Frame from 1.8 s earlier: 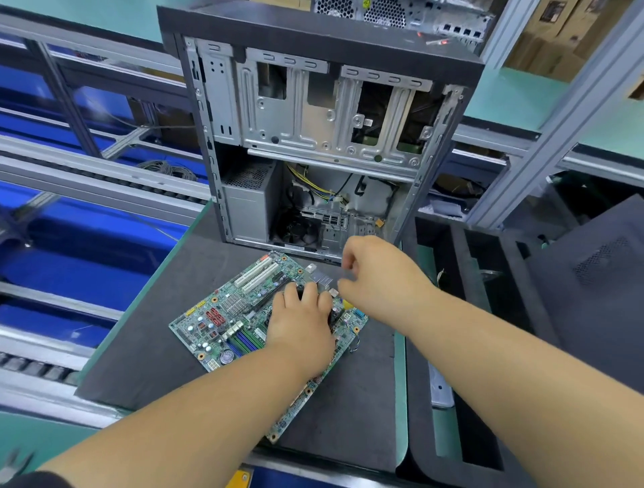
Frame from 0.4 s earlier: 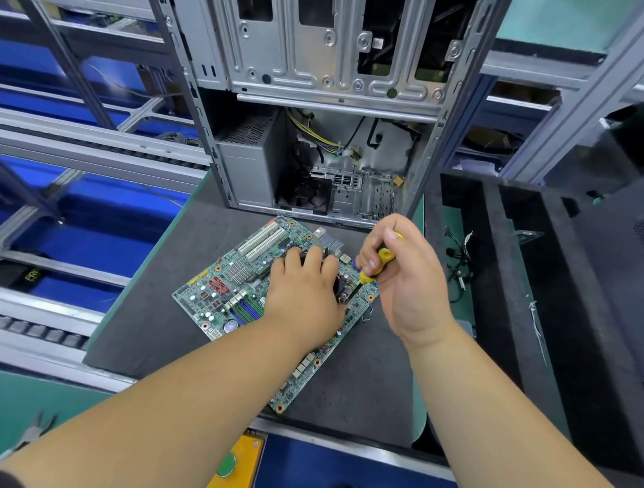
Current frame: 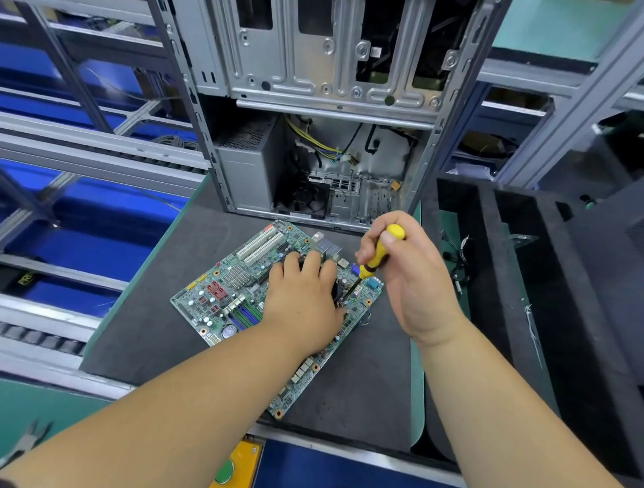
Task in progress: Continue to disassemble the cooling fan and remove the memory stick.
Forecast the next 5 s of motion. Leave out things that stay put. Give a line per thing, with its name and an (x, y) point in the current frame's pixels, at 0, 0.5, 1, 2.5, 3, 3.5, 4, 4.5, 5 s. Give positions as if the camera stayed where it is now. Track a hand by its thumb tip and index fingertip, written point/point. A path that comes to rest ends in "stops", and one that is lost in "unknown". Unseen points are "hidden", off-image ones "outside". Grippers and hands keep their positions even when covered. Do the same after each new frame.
yellow and black screwdriver: (370, 266) (419, 300) (419, 307) (352, 269) (352, 272) (364, 269) (352, 267) (363, 274) (372, 257)
left hand: (347, 303)/(325, 268) (347, 301)/(325, 265) (347, 300)/(326, 266) (351, 297)/(324, 267) (349, 299)/(325, 263) (348, 300)/(327, 264) (347, 299)/(326, 261) (344, 312)/(320, 250) (339, 296)/(326, 249)
right hand: (376, 240)/(368, 243) (418, 298)/(427, 291) (407, 281)/(438, 288) (364, 258)/(346, 249) (350, 256)/(354, 248) (365, 258)/(370, 246) (346, 219)/(344, 250) (368, 229)/(366, 256) (392, 206)/(377, 225)

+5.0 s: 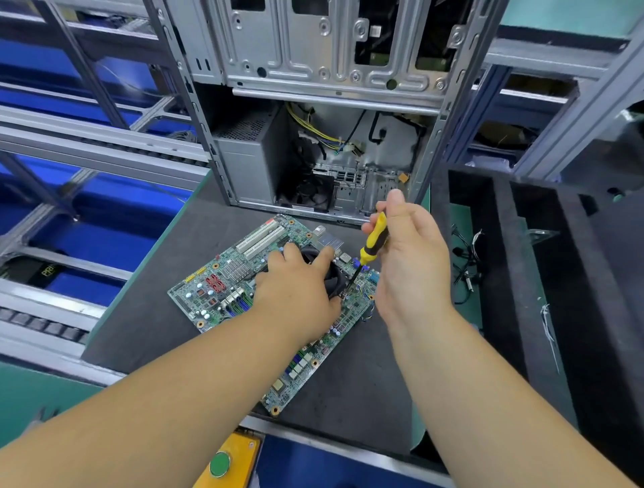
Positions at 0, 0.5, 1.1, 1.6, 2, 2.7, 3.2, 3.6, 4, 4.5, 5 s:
yellow and black screwdriver: (369, 251) (365, 252) (361, 257) (363, 253) (360, 257) (370, 265) (369, 268) (377, 274) (389, 267) (375, 272) (362, 266)
left hand: (339, 292)/(327, 243) (338, 293)/(325, 245) (336, 299)/(324, 248) (339, 295)/(325, 245) (339, 296)/(326, 248) (338, 299)/(325, 255) (337, 301)/(326, 261) (341, 300)/(328, 258) (339, 300)/(328, 257) (337, 297)/(325, 258) (337, 297)/(319, 260)
right hand: (391, 196)/(376, 217) (370, 192)/(368, 229) (366, 201)/(369, 235) (387, 195)/(362, 223) (363, 193)/(365, 233) (378, 202)/(371, 236) (368, 218)/(384, 250) (395, 217)/(379, 255) (397, 204)/(415, 251) (400, 217)/(373, 249) (369, 206)/(372, 252)

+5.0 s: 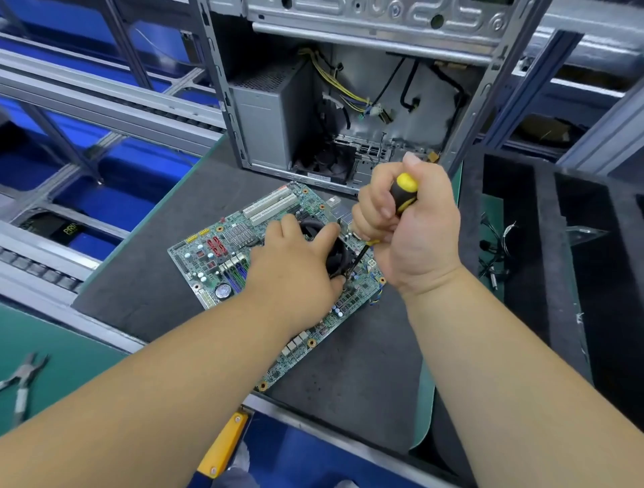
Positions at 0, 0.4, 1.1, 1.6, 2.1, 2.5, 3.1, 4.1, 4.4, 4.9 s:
yellow and black screwdriver: (377, 231) (387, 240) (413, 227) (317, 257) (340, 252) (375, 222) (448, 226) (458, 232) (626, 345) outside
black cooling fan with heatsink: (319, 249) (319, 249) (319, 249) (296, 256) (293, 244) (349, 232) (397, 230) (399, 225) (492, 238) (529, 295)
green motherboard: (278, 270) (278, 270) (278, 270) (265, 273) (264, 273) (273, 274) (276, 274) (240, 257) stops
square silver CPU chip: hidden hidden hidden hidden hidden (294, 274) (301, 272) (243, 270) stops
left hand: (345, 272)/(330, 230) (349, 273)/(339, 225) (345, 280)/(329, 218) (304, 322)/(264, 226) (305, 320)/(250, 220) (296, 291)/(270, 228) (318, 338)/(305, 306) (379, 281)/(352, 200) (540, 303)/(491, 174) (550, 347)/(553, 251)
right hand: (393, 161)/(390, 214) (388, 176)/(401, 211) (364, 229)/(379, 231) (284, 291)/(327, 253) (282, 280)/(324, 236) (328, 246)/(383, 235) (387, 233)/(433, 247) (393, 221)/(435, 241) (530, 230)/(523, 265) outside

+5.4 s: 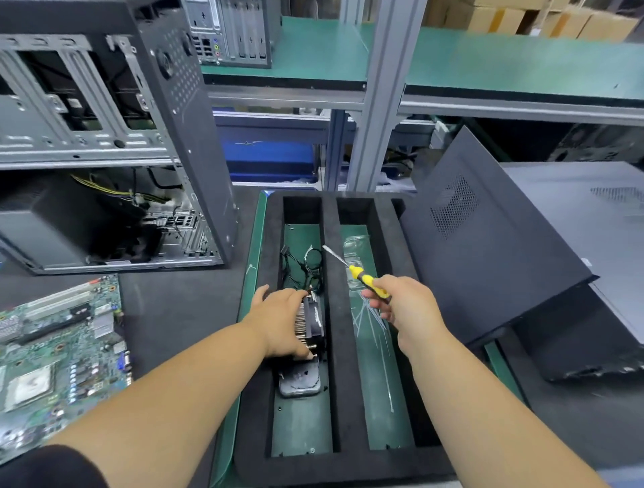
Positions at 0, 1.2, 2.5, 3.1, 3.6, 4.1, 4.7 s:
yellow and black screwdriver: (363, 278) (241, 342) stops
black cooling fan with heatsink: (309, 322) (296, 315) stops
green motherboard: (42, 364) (36, 376) (184, 310) (201, 325) (129, 354) (142, 379) (138, 386)
green memory stick: hidden hidden (48, 358) (91, 313) (46, 312) (94, 318) (93, 324)
square silver CPU chip: (30, 385) (21, 388) (155, 327) (172, 329) (93, 359) (100, 377) (90, 384)
left hand: (314, 355)/(306, 287) outside (87, 312)/(79, 302) (72, 338)/(94, 337) outside/(3, 347) (50, 326)/(64, 321) (49, 319)/(47, 327)
right hand: (375, 286)/(370, 287) (163, 338)/(181, 331) (140, 258)/(203, 251) (209, 307)/(232, 312) (194, 325)/(224, 338) (186, 324)/(199, 325) (161, 306)/(155, 323)

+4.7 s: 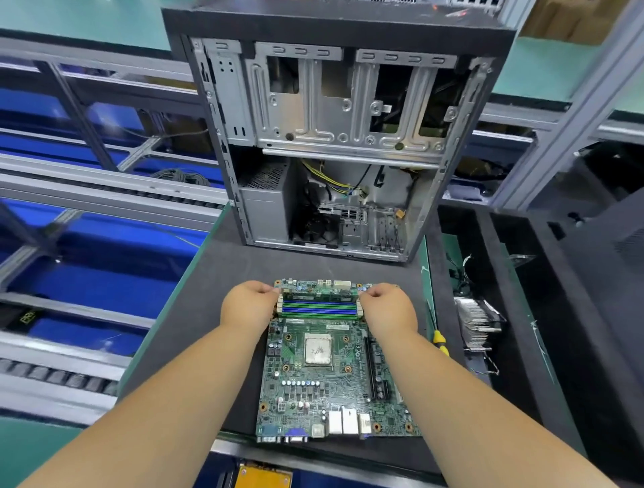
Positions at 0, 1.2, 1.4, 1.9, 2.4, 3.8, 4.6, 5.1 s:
green memory stick: (320, 299) (311, 296) (317, 273) (461, 267) (443, 272) (437, 274) stops
left hand: (277, 286)/(277, 294) (269, 293)/(274, 297) (264, 288)/(269, 288) (345, 270)/(357, 266) (368, 266)/(381, 262) (285, 296)/(275, 306) (300, 319)/(298, 306) (323, 363)/(326, 327)
right hand: (365, 292)/(365, 307) (332, 288)/(328, 286) (339, 273)/(336, 273) (467, 274)/(467, 275) (446, 280)/(452, 274) (353, 305)/(363, 304) (326, 355)/(329, 332) (330, 372)/(327, 340)

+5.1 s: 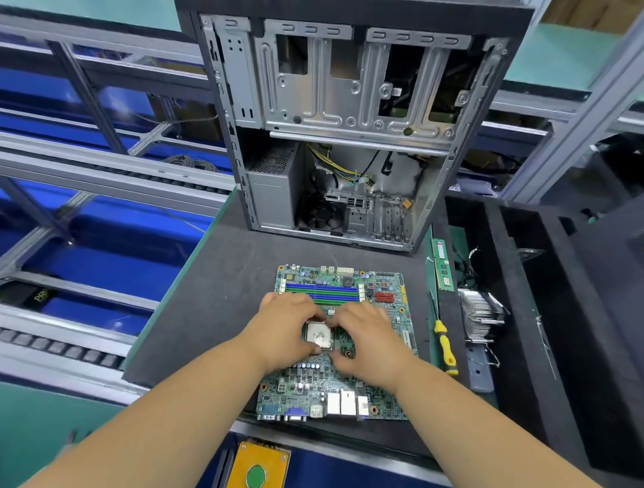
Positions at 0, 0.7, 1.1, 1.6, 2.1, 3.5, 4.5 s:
square silver CPU chip: (319, 335) (319, 335) (319, 335) (319, 335) (319, 335) (316, 340) (406, 266)
left hand: (324, 347)/(328, 312) (310, 346)/(315, 309) (306, 343)/(309, 308) (306, 345)/(309, 312) (299, 345)/(305, 314) (292, 339)/(302, 308) (321, 294)/(332, 284)
right hand: (330, 355)/(328, 325) (329, 311)/(327, 305) (310, 347)/(311, 320) (310, 345)/(315, 328) (304, 347)/(307, 328) (314, 350)/(303, 336) (394, 281)/(396, 261)

